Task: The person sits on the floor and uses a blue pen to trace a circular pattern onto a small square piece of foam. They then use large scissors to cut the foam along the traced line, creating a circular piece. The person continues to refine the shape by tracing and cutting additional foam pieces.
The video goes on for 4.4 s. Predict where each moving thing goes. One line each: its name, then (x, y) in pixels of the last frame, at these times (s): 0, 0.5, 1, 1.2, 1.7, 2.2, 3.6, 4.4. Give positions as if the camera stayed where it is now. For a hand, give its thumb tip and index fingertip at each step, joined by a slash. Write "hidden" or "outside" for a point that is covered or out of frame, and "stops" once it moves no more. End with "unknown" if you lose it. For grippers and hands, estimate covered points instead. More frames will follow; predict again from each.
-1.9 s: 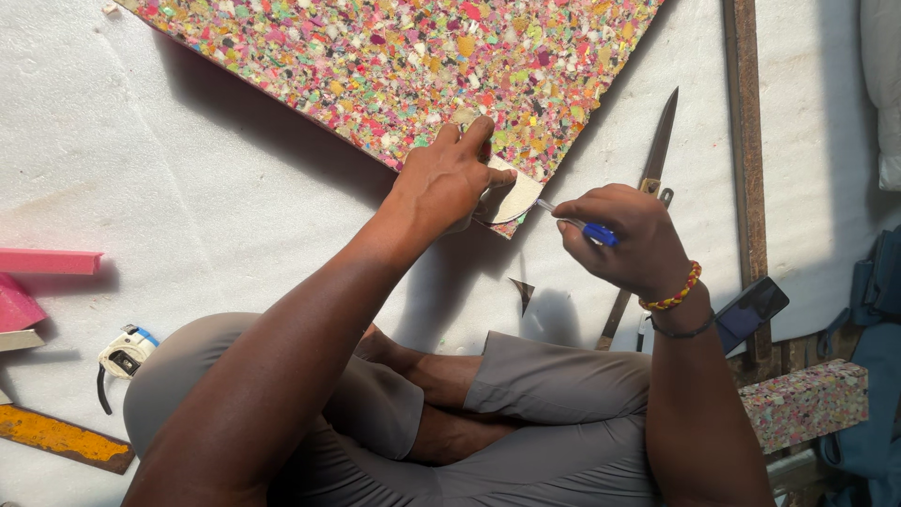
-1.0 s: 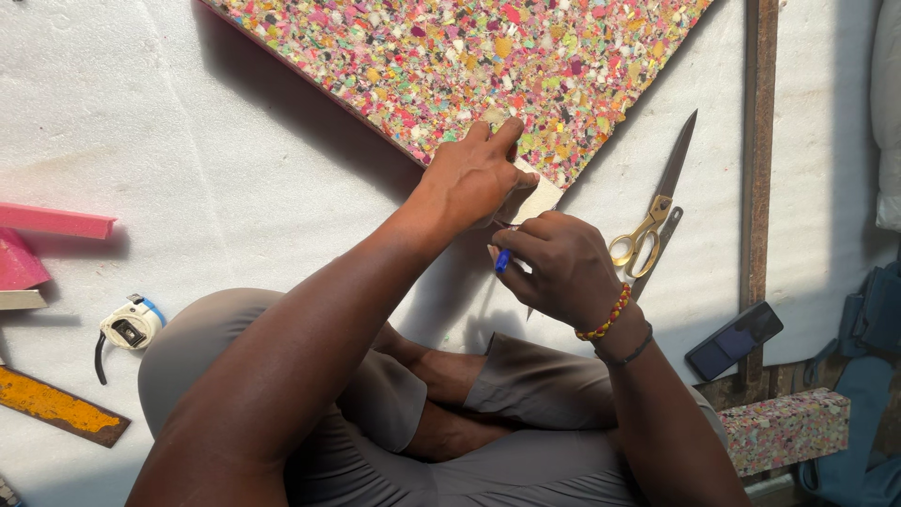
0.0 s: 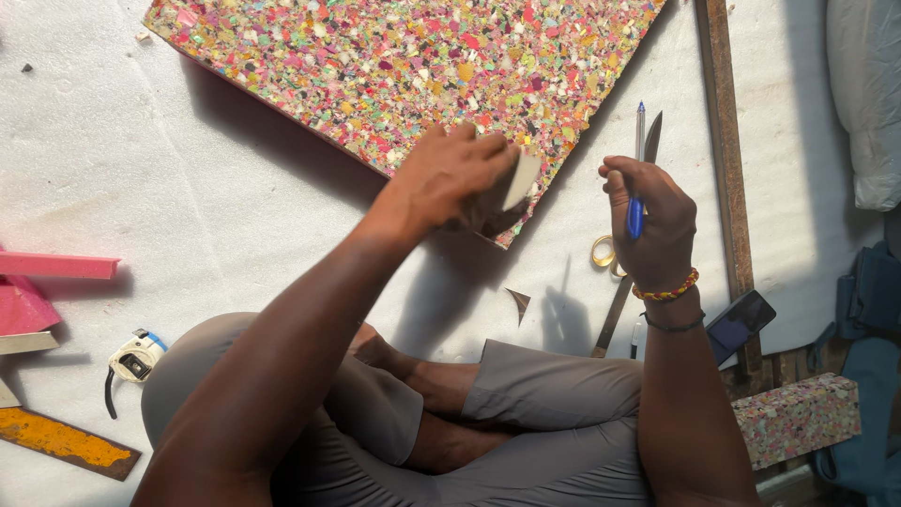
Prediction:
multicolored speckled foam slab: (429, 70) (446, 42) outside outside outside (380, 69) stops
blue ballpoint pen: (638, 176) (618, 168) (561, 159) (570, 156) outside (654, 103) (499, 225) (496, 234)
small cream curved template: (517, 183) outside outside outside (295, 191) (406, 207) (437, 227) (437, 227)
left hand: (474, 205)/(515, 145) outside outside (236, 5)/outside (311, 225)/(287, 161) (410, 242)/(392, 177) (397, 225)/(412, 207) (392, 219)/(410, 210)
right hand: (611, 174)/(610, 161) (568, 169)/(595, 142) (506, 149)/(570, 111) (520, 138)/(573, 103) outside (576, 148)/(615, 88) (479, 256)/(470, 226) (480, 249)/(470, 234)

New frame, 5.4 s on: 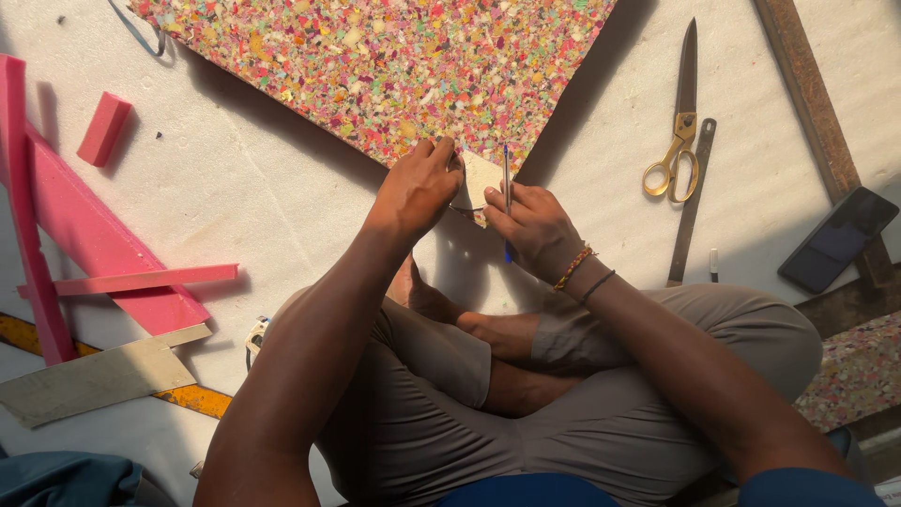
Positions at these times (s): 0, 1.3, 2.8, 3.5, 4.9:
blue ballpoint pen: (507, 201) (502, 214) (515, 194) (531, 226) (547, 212)
left hand: (447, 182)/(448, 180) (431, 188)/(458, 174) (475, 178)/(508, 162) (479, 174)/(500, 174) (465, 180)/(495, 175)
right hand: (497, 225)/(483, 205) (493, 238)/(472, 216) (501, 218)/(488, 191) (521, 228)/(506, 207) (536, 212)/(528, 204)

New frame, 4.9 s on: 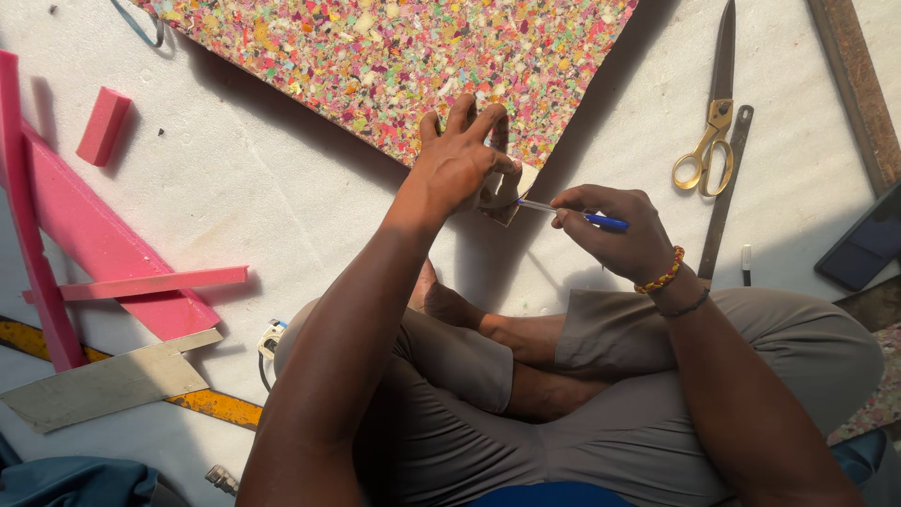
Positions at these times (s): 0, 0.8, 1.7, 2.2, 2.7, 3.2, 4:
blue ballpoint pen: (574, 214) (544, 233) (532, 230) (538, 229) (539, 221) (551, 214) (546, 215)
left hand: (482, 178)/(514, 172) (495, 172)/(518, 169) (508, 172)/(522, 166) (508, 169)/(521, 166) (503, 152)/(524, 157) (507, 153)/(533, 156) (508, 147)/(534, 151)
right hand: (563, 215)/(554, 205) (521, 224)/(531, 221) (518, 228)/(515, 214) (524, 230)/(523, 218) (526, 223)/(521, 206) (520, 211)/(521, 203) (507, 204)/(501, 191)

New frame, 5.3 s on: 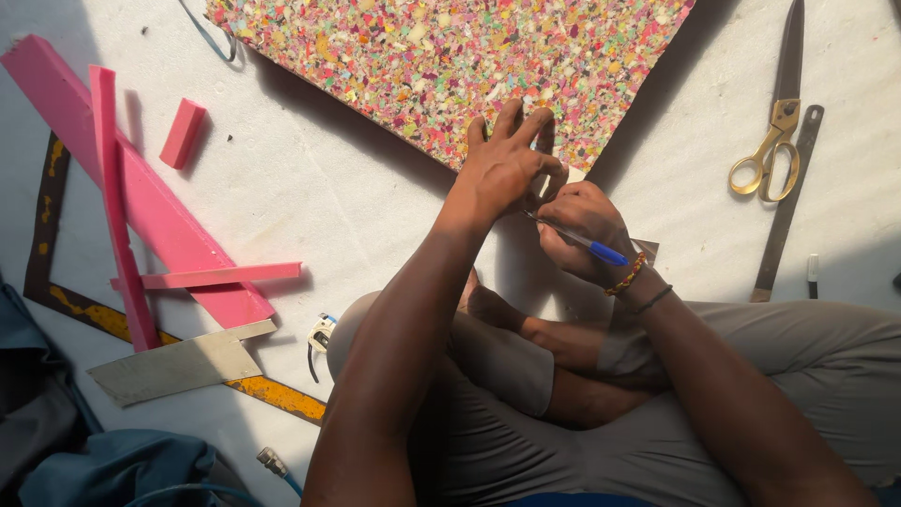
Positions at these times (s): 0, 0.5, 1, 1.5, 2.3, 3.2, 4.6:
blue ballpoint pen: (580, 241) (572, 243) (581, 238) (593, 232) (616, 216) (640, 197) (643, 195)
left hand: (539, 191)/(560, 174) (529, 201)/(558, 175) (525, 201)/(557, 177) (520, 205)/(556, 178) (516, 201)/(557, 176) (513, 192)/(558, 174) (545, 174)/(567, 168)
right hand: (539, 226)/(534, 212) (534, 229)/(531, 219) (546, 226)/(541, 214) (553, 224)/(549, 214) (572, 213)/(565, 204) (589, 189)/(588, 183) (584, 187)/(588, 187)

